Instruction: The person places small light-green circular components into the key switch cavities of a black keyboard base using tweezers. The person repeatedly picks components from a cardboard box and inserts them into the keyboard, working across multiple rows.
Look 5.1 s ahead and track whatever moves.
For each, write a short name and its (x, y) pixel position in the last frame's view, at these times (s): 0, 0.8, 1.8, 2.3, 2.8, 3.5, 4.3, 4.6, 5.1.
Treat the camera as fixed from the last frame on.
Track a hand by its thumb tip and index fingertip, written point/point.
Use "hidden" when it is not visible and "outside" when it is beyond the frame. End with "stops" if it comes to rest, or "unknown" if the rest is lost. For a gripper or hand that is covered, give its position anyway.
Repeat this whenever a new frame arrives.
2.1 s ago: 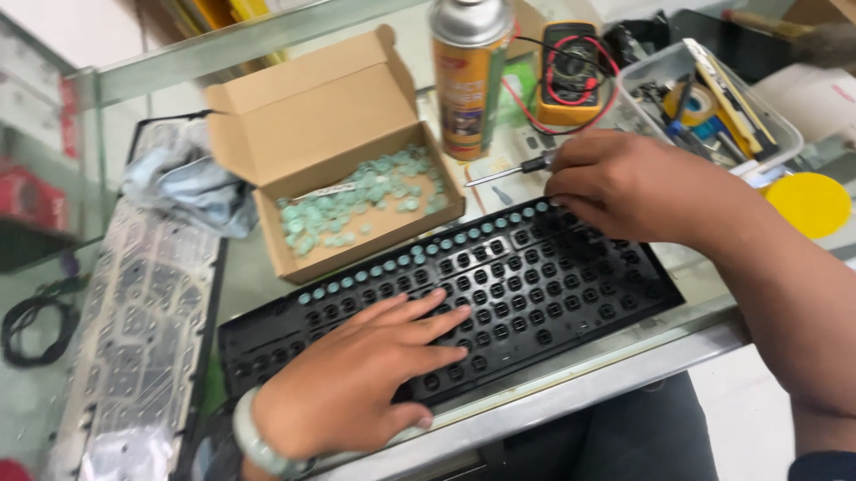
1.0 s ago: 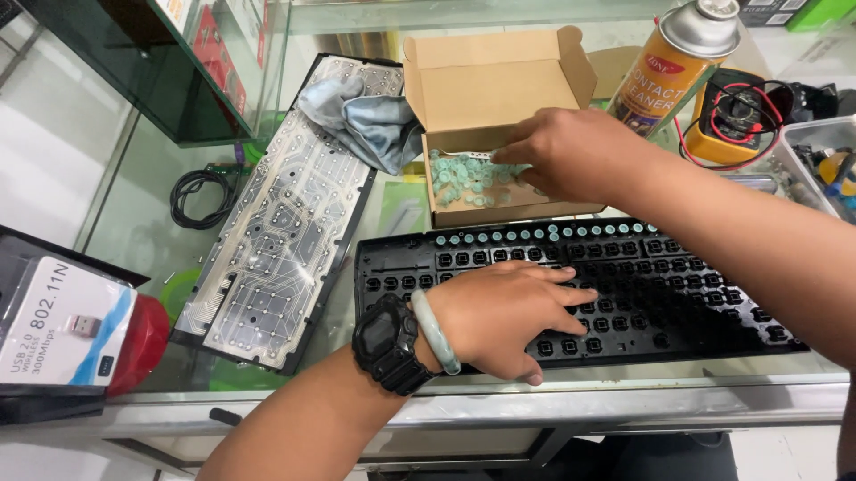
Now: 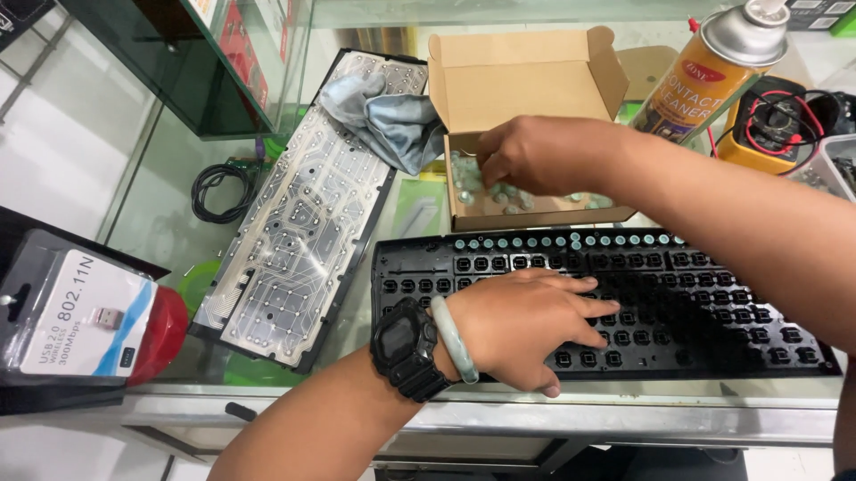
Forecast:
right hand: (491, 181)/(482, 191) (475, 164)/(475, 166) (482, 201)/(487, 202) (530, 154)/(521, 165) (521, 189)/(503, 189) (612, 147)/(579, 154) (627, 135)/(614, 143) (623, 151)/(606, 163) (581, 212)/(518, 198)

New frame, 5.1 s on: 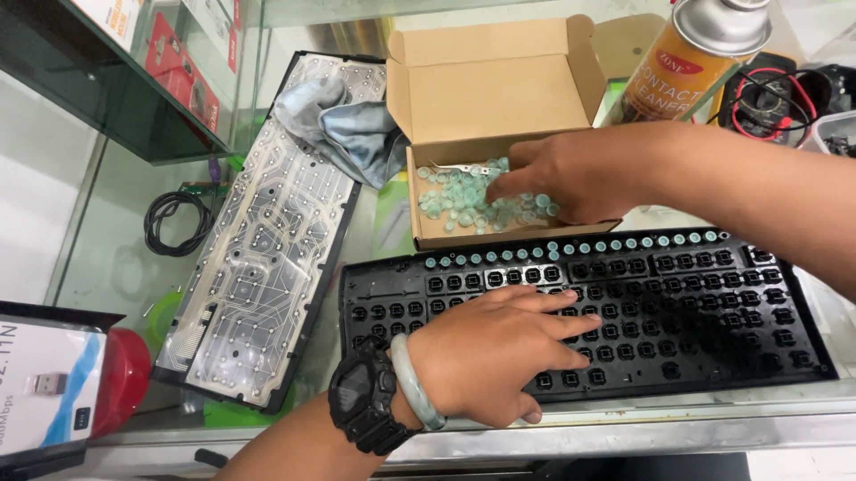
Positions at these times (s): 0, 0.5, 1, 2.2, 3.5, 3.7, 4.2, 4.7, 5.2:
open cardboard box: (498, 134) (485, 130) (484, 129) (504, 131) (504, 131) (504, 131) (503, 130) (519, 90) (512, 88)
left hand: (531, 422)/(583, 366) (532, 422)/(586, 366) (531, 421)/(585, 366) (532, 421)/(586, 365) (534, 421)/(586, 367) (534, 422)/(586, 368) (449, 184)/(437, 183) (429, 177)/(409, 157) (420, 144)/(398, 113)
right hand: (555, 213)/(489, 200) (557, 196)/(507, 178) (532, 202)/(496, 223) (486, 234)/(470, 231) (526, 181)/(500, 174) (486, 188)/(469, 190) (606, 226)/(598, 225) (594, 221)/(619, 219) (602, 214)/(603, 209)

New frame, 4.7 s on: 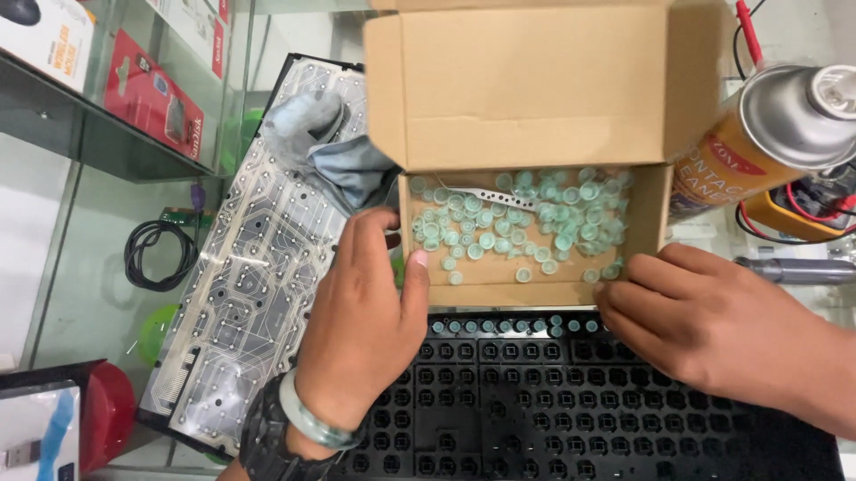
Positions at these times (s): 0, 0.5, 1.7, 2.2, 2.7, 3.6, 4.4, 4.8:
open cardboard box: (532, 158) (523, 162) (565, 193) (573, 200) (564, 193) (576, 206) (545, 188) (520, 172)
left hand: (420, 255)/(401, 222) (406, 242)/(388, 180) (410, 274)/(393, 188) (416, 278)/(395, 191) (415, 270)/(404, 188) (425, 278)/(409, 193) (402, 264)/(403, 211) (374, 246)/(369, 208)
right hand: (602, 315)/(631, 314) (613, 307)/(615, 301) (787, 298)/(713, 253) (683, 292)/(663, 254) (692, 301)/(682, 327) (688, 311)/(710, 337) (670, 327)/(702, 322) (826, 364)/(821, 356)

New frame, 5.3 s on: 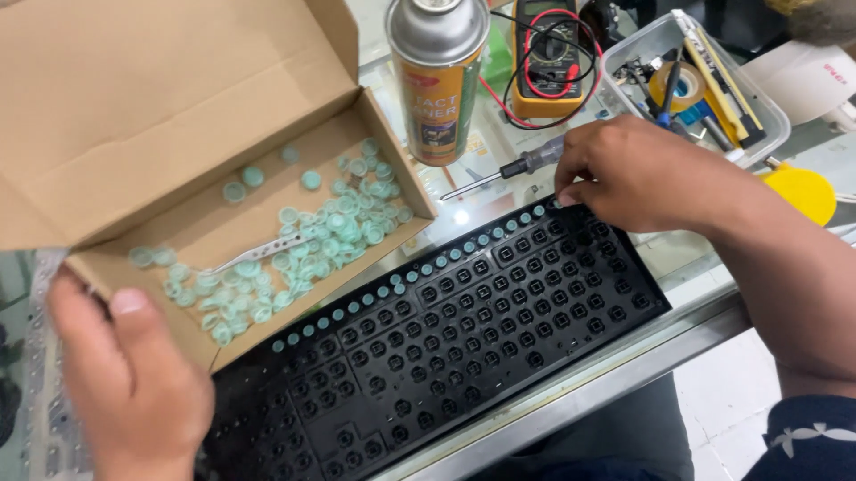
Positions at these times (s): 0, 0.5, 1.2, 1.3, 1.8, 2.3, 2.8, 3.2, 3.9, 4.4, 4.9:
open cardboard box: (211, 160) (215, 161) (214, 167) (211, 168) (228, 163) (262, 174) (266, 176) (275, 181) stops
metal tweezers: (261, 251) (261, 251) (261, 251) (261, 251) (261, 251) (261, 251) (261, 251) (250, 304) (240, 221) (394, 277) (345, 249)
left hand: (122, 298)/(93, 252) (128, 295)/(93, 245) (120, 285)/(123, 255) (118, 295)/(112, 257) (126, 281)/(128, 240) (175, 263)/(180, 254) (183, 253)/(207, 269) (73, 290)/(99, 258) (5, 329)/outside outside (641, 455)/(621, 475)
right hand: (571, 192)/(565, 200) (565, 192)/(562, 199) (558, 197)/(572, 189) (563, 198)/(579, 183) (564, 185)/(586, 182) (539, 164)/(562, 171) (513, 196)/(516, 182) (304, 263)/(305, 256) (277, 214)/(283, 204) (385, 251)/(387, 234) (372, 232)/(355, 202)

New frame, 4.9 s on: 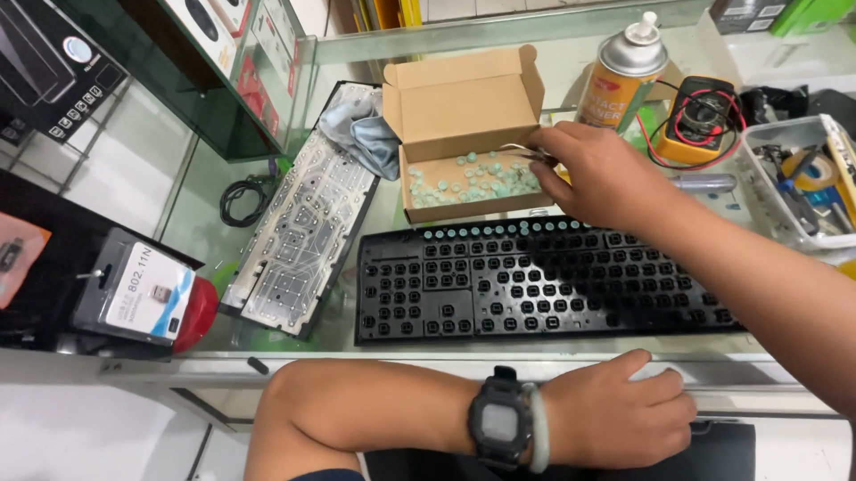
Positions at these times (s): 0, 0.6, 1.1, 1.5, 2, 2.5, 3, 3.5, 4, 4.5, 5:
metal tweezers: (530, 152) (509, 133) (730, 221) (780, 264) (738, 199) (478, 161) (446, 163) (443, 168) (456, 153) (522, 210) (501, 227)
black keyboard base: (543, 279) (543, 279) (543, 284) (572, 278) (581, 269) stops
light-green rubber dome: hidden hidden hidden hidden hidden hidden hidden hidden (423, 155) (482, 207) (467, 228)
left hand: (680, 412)/(655, 433) (670, 418)/(643, 286) (432, 357)/(346, 277) (463, 347)/(376, 262) (409, 257)/(389, 227) (406, 180)/(404, 169) (408, 181)/(406, 170) (409, 181)/(408, 171) (409, 180)/(409, 165) (397, 177)/(402, 163) (411, 185)/(411, 168)
right hand: (536, 167)/(534, 145) (530, 147)/(509, 124) (722, 240)/(741, 229) (759, 269)/(791, 304) (740, 220)/(720, 191) (482, 163)/(483, 159) (457, 165)/(464, 165) (454, 169)/(463, 170) (464, 153)/(457, 150) (537, 212)/(531, 209) (517, 230)/(511, 233)

